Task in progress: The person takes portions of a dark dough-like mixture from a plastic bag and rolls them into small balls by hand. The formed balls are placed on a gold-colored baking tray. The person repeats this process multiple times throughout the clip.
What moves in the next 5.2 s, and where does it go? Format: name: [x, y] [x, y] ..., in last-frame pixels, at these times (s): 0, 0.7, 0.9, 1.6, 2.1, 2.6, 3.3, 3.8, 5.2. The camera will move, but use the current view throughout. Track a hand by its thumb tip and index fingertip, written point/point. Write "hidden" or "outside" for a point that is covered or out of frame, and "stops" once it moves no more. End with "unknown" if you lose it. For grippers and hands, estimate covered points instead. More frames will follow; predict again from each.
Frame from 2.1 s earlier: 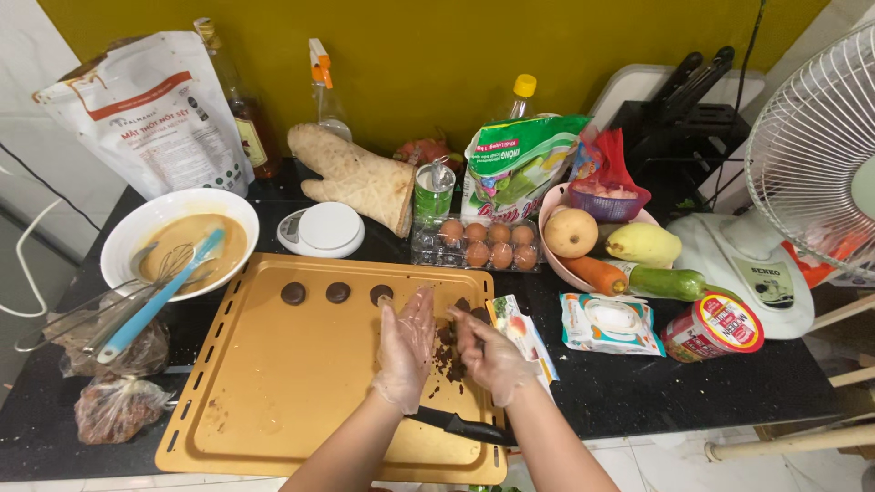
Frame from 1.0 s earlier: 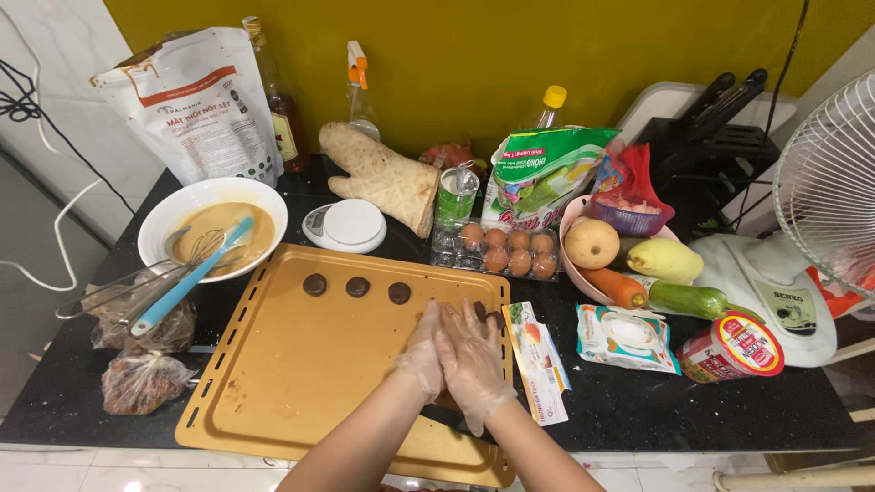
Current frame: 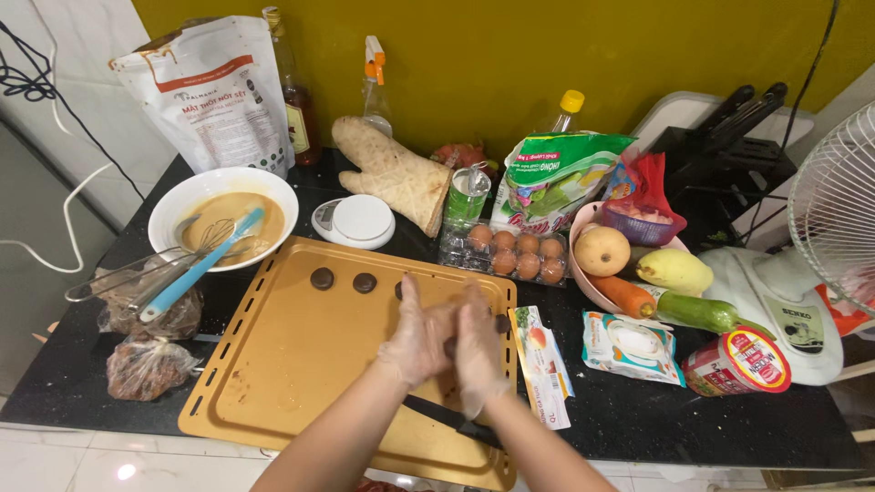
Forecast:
dark round dough piece: [450, 347] [454, 350] [455, 350] [452, 350] [452, 351] [452, 352] hidden hidden [331, 323]
left hand: [410, 277]/[482, 297] [419, 286]/[478, 302] [415, 288]/[489, 312] [418, 279]/[485, 303] [419, 287]/[481, 308] [422, 280]/[489, 300] [421, 292]/[478, 303] [420, 290]/[477, 305] [220, 279]/[276, 260]
right hand: [462, 299]/[471, 272] [455, 302]/[476, 274] [488, 282]/[470, 265] [452, 285]/[455, 274] [440, 291]/[452, 264] [451, 284]/[464, 248] [430, 310]/[447, 269] [440, 300]/[454, 262] [323, 307]/[335, 300]

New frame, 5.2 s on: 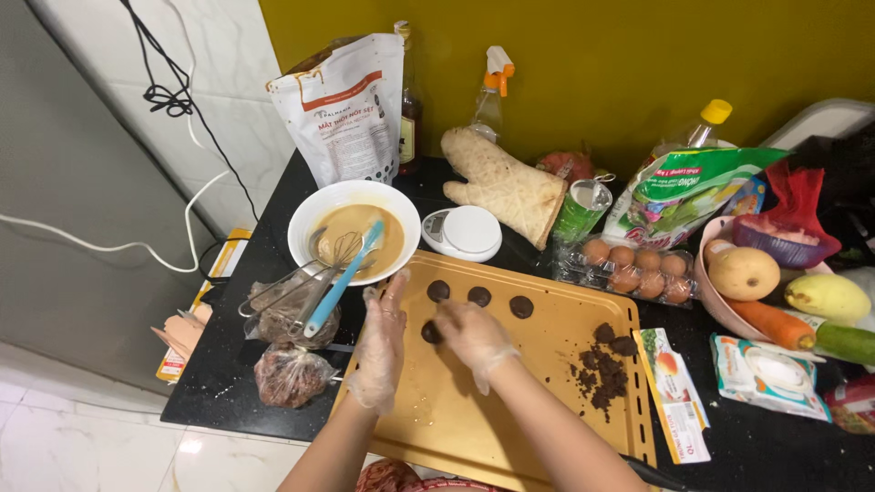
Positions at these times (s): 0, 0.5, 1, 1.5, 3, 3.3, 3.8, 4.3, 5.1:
left hand: [366, 299]/[401, 275] [388, 305]/[400, 283] [567, 349]/[554, 324] [610, 342]/[596, 334] [579, 310]/[597, 345] [589, 323]/[597, 348] [598, 323]/[607, 358] [582, 322]/[581, 351] [570, 316]/[596, 359]
right hand: [438, 318]/[443, 309] [446, 309]/[447, 305] [576, 391]/[608, 335] [584, 379]/[591, 372] [605, 383]/[605, 343] [604, 376]/[596, 364] [610, 359]/[603, 347] [622, 363]/[611, 352] [637, 323]/[629, 356]

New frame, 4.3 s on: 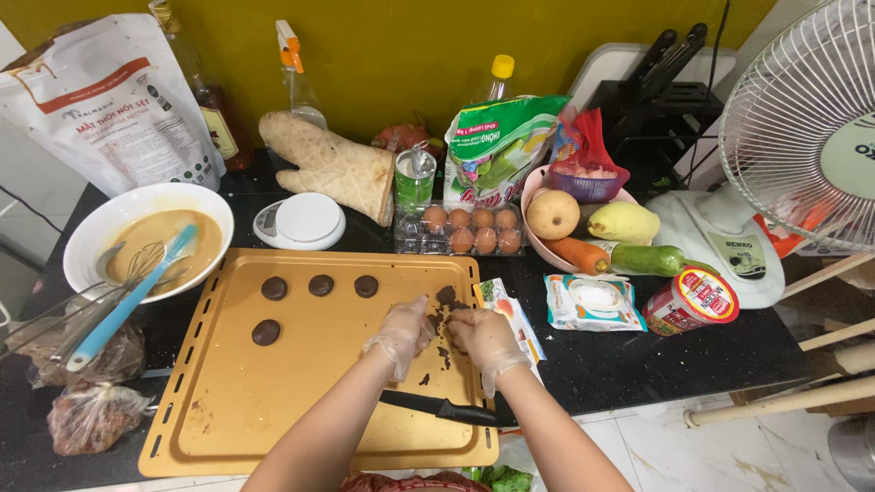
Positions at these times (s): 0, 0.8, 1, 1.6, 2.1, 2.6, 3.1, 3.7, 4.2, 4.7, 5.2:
dark crumbly dough lump: hidden hidden [456, 325] [449, 321] [443, 317] [439, 321] [436, 324] hidden hidden hidden hidden
left hand: [422, 294]/[424, 323] [402, 290]/[438, 328] [393, 294]/[420, 332] [390, 295]/[422, 334] [390, 294]/[422, 331] [387, 294]/[420, 337] [383, 295]/[418, 333] [397, 298]/[429, 333] [402, 282]/[432, 311] [392, 274]/[463, 297] [390, 272]/[446, 276]
right hand: [456, 327]/[452, 319] [462, 286]/[457, 319] [463, 298]/[449, 315] [450, 294]/[446, 316] [459, 307]/[437, 313] [446, 301]/[433, 307] [450, 308]/[429, 309] [447, 289]/[446, 315] [460, 298]/[438, 292] [421, 288]/[436, 253] [423, 280]/[435, 240]

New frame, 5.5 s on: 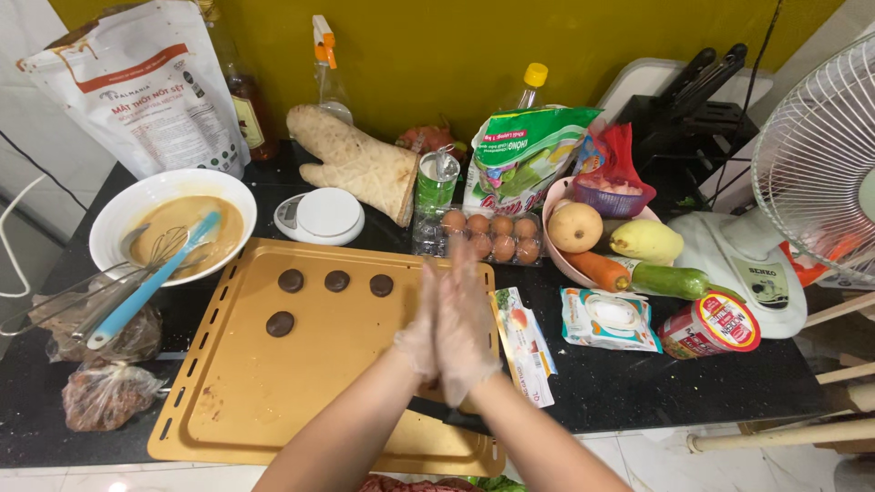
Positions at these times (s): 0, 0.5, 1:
left hand: [420, 267]/[471, 270] [419, 269]/[483, 293] [431, 267]/[484, 280]
right hand: [450, 283]/[463, 244] [452, 295]/[468, 258] [446, 281]/[442, 299]

